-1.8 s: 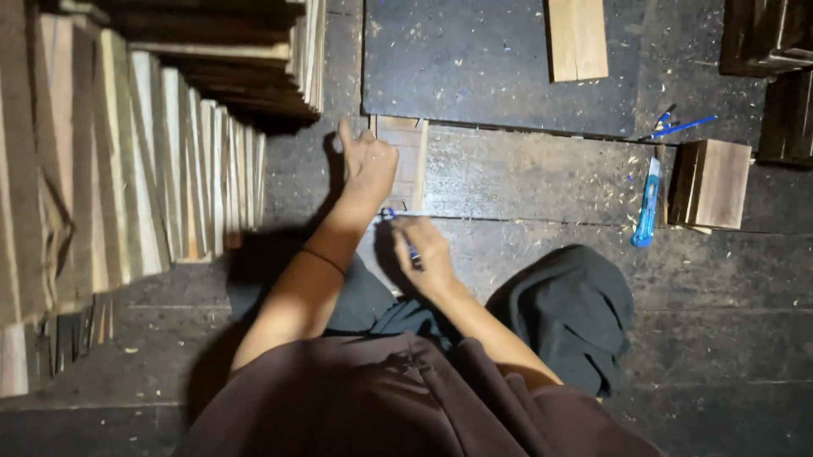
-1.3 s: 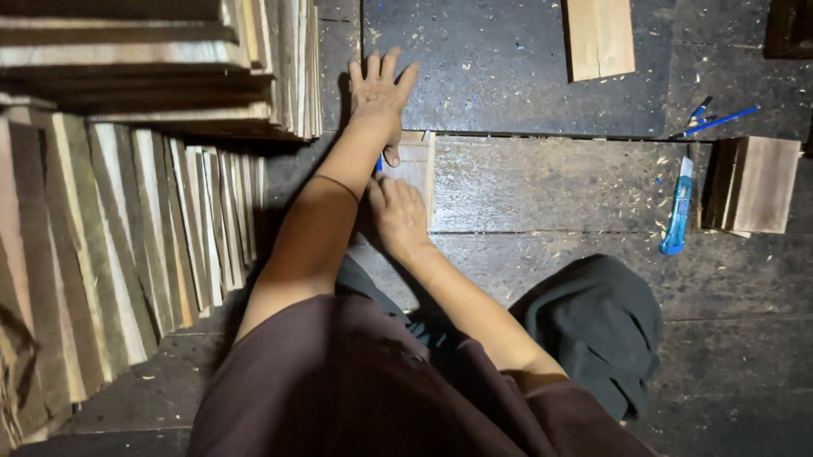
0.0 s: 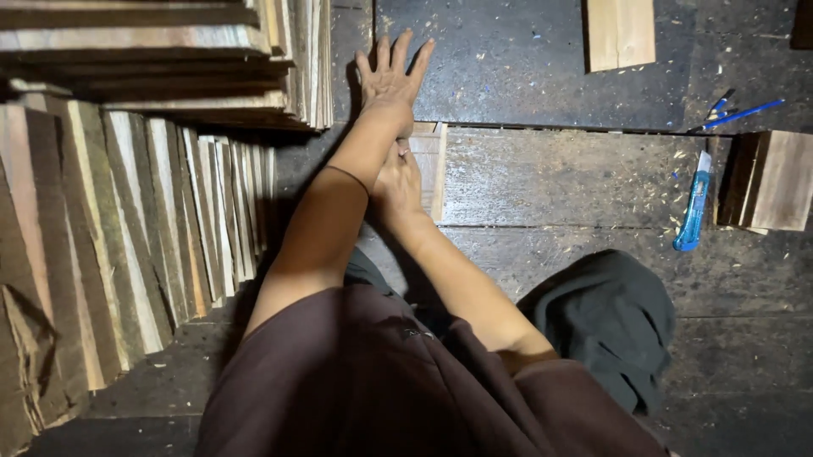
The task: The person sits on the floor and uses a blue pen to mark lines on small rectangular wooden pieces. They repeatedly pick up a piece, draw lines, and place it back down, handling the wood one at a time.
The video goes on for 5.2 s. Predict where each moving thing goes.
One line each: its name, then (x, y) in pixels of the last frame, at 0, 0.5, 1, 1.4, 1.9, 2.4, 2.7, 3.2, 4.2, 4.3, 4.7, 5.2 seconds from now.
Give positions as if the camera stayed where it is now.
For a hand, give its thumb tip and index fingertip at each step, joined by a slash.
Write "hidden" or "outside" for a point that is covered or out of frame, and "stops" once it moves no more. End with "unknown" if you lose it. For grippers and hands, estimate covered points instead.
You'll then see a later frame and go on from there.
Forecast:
blue pencil: (391, 200) (387, 167) (466, 215) (439, 142) (436, 121) (450, 76) (441, 138) (426, 248) (417, 247) (424, 248) (419, 248) (408, 265)
left hand: (386, 127)/(430, 39) (388, 128)/(430, 39) (377, 142)/(407, 114) (408, 204)/(406, 158) (409, 202)/(405, 157) (404, 193)/(405, 160) (408, 199)/(405, 159) (404, 197)/(406, 159) (402, 194)/(406, 158) (403, 193)/(406, 155) (405, 198)/(409, 161) (403, 189)/(405, 155)
right hand: (372, 169)/(370, 153) (384, 196)/(380, 195) (447, 206)/(443, 207) (422, 131)/(427, 125) (409, 116)/(411, 118) (431, 111)/(439, 108) (438, 139)/(437, 132) (413, 238)/(409, 236) (408, 240)/(409, 238) (418, 240)/(418, 238) (411, 241)/(406, 237) (395, 257)/(390, 253)

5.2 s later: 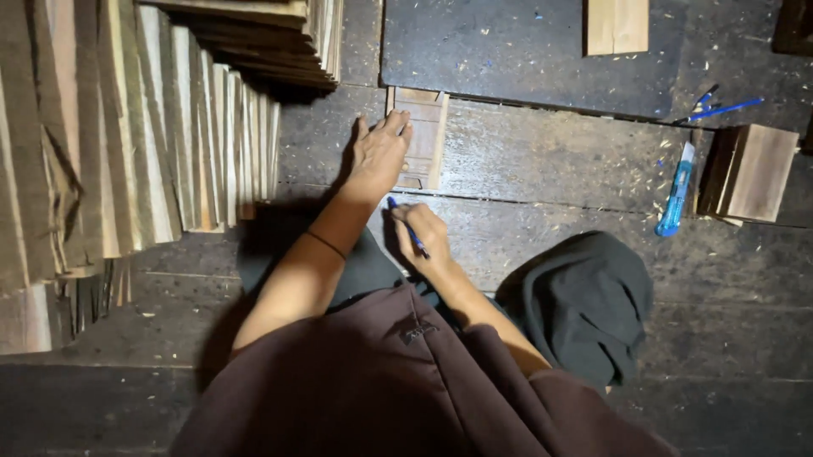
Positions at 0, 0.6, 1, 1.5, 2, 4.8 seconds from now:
blue pencil: (408, 227) (437, 222) (468, 133) (461, 213) (395, 167) hidden
rectangular wooden piece: (423, 140) (423, 140) (423, 140) (423, 140) (423, 140) (334, 353)
left hand: (405, 162)/(409, 129) (407, 165)/(412, 130) (405, 165)/(410, 128) (411, 165)/(414, 128) (413, 98)/(423, 100) (344, 403)/(290, 315)
right hand: (396, 219)/(391, 215) (429, 211)/(430, 213) (456, 117)/(456, 119) (430, 210)/(432, 212) (393, 175)/(393, 171) unknown

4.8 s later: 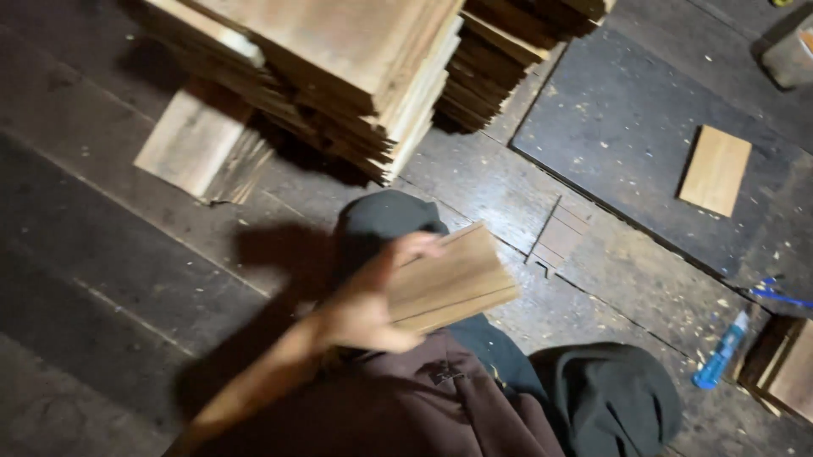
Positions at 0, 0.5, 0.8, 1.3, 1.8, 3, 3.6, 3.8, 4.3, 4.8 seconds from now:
blue pencil: hidden hidden hidden (740, 343) (812, 394) (585, 260) (599, 267) (599, 266) (546, 257) (552, 271)
rectangular wooden piece: (442, 282) (208, 126) (219, 127) hidden hidden hidden hidden hidden hidden hidden
rectangular wooden piece: (795, 372) (795, 372) (795, 372) (795, 372) (805, 362) (561, 212) (552, 207) (556, 208) (538, 197) (544, 204)
left hand: (417, 333)/(430, 236) (222, 182)/(175, 93) (227, 171)/(201, 88) (394, 244)/(377, 222) (524, 252)/(535, 232) (558, 189)/(566, 187) (562, 196)/(565, 189) (578, 204)/(579, 189) (547, 199)/(544, 186) (538, 207)/(517, 168)

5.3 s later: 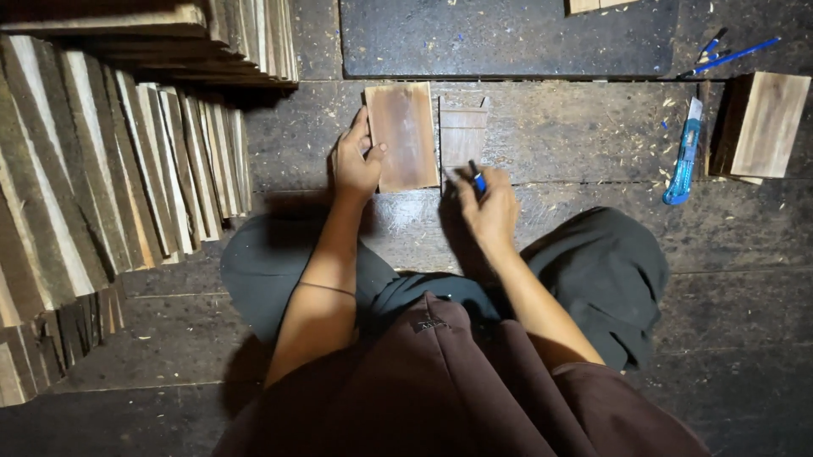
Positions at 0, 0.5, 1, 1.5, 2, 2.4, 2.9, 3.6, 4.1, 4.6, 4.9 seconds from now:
blue pencil: (478, 179) (468, 169) (497, 168) (425, 176) (466, 161) (509, 159) (524, 157) (525, 156) (496, 158) (424, 172) (432, 178)
notched flat template: (464, 137) (466, 139) (469, 136) (410, 138) (451, 131) (496, 128) (515, 125) (512, 125) (482, 128) (405, 139) (406, 140)
left hand: (383, 147)/(365, 110) (406, 210)/(392, 121) (399, 190)/(385, 121) (382, 161)/(377, 120) (387, 149)/(365, 110) (423, 180)/(392, 108) (433, 176)/(399, 116) (380, 182)/(380, 130) (398, 182)/(385, 129) (382, 163)/(378, 121) (387, 161)/(379, 120)
right hand: (456, 186)/(468, 178) (441, 195)/(476, 158) (446, 183)/(490, 149) (390, 193)/(431, 155) (427, 170)/(467, 141) (467, 161)/(518, 141) (485, 156)/(535, 141) (485, 154)/(535, 139) (455, 165)/(501, 140) (398, 183)/(429, 153) (410, 181)/(426, 160)

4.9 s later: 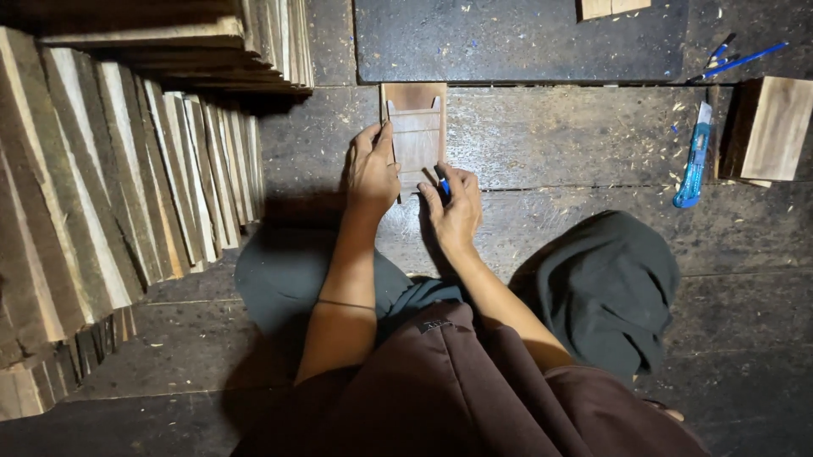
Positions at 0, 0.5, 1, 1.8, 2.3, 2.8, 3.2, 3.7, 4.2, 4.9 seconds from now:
blue pencil: (443, 184) (436, 169) (435, 167) (476, 131) (469, 141) (453, 144) (500, 144) (475, 127) (460, 119) (482, 104)
notched flat template: (417, 146) (417, 129) stops
left hand: (397, 167)/(389, 127) (404, 158)/(391, 111) (400, 151)/(390, 107) (421, 182)/(413, 133) (410, 156)/(390, 116) (406, 163)/(391, 119) (416, 178)/(408, 123) (418, 182)/(412, 131) stops
right hand: (421, 187)/(437, 166) (416, 179)/(440, 149) (416, 180)/(441, 149) (468, 124)/(472, 117) (460, 146)/(462, 147) (439, 146)/(442, 151) (518, 112)/(482, 125) (460, 121)/(462, 111) (447, 117)/(445, 111) (456, 103)/(461, 105)

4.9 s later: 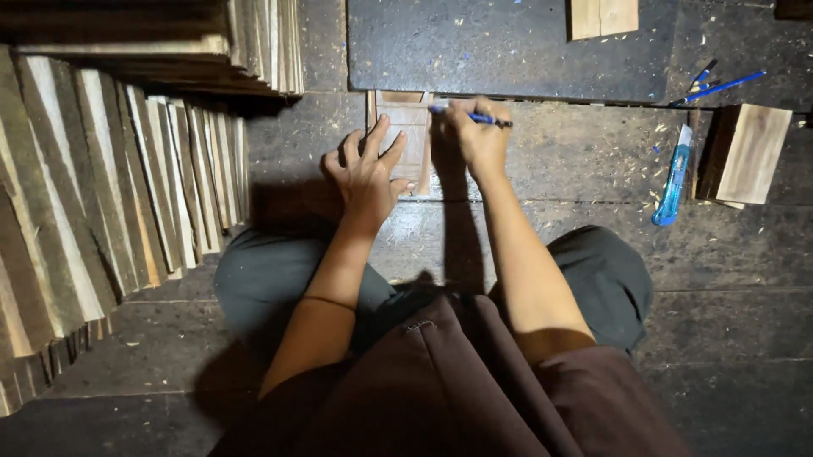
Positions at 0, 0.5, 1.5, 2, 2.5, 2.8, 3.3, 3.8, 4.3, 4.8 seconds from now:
blue pencil: (473, 117) (470, 118) (460, 183) (453, 231) (377, 206) (378, 129) (379, 188) (380, 220) (377, 206) (378, 196)
left hand: (407, 189)/(403, 141) (407, 187)/(404, 140) (405, 185)/(403, 139) (405, 183)/(404, 136) (393, 102)/(392, 117) (380, 94)/(424, 10) (377, 89)/outside (392, 113)/outside (395, 111)/outside (403, 110)/outside
right hand: (447, 114)/(451, 117) (452, 108)/(455, 121) (446, 168)/(450, 180) (427, 220)/(427, 221) (376, 198)/(372, 185) (375, 153)/(374, 146) (388, 201)/(376, 176) (388, 230)/(384, 212) (381, 213)/(374, 186) (384, 211)/(374, 192)

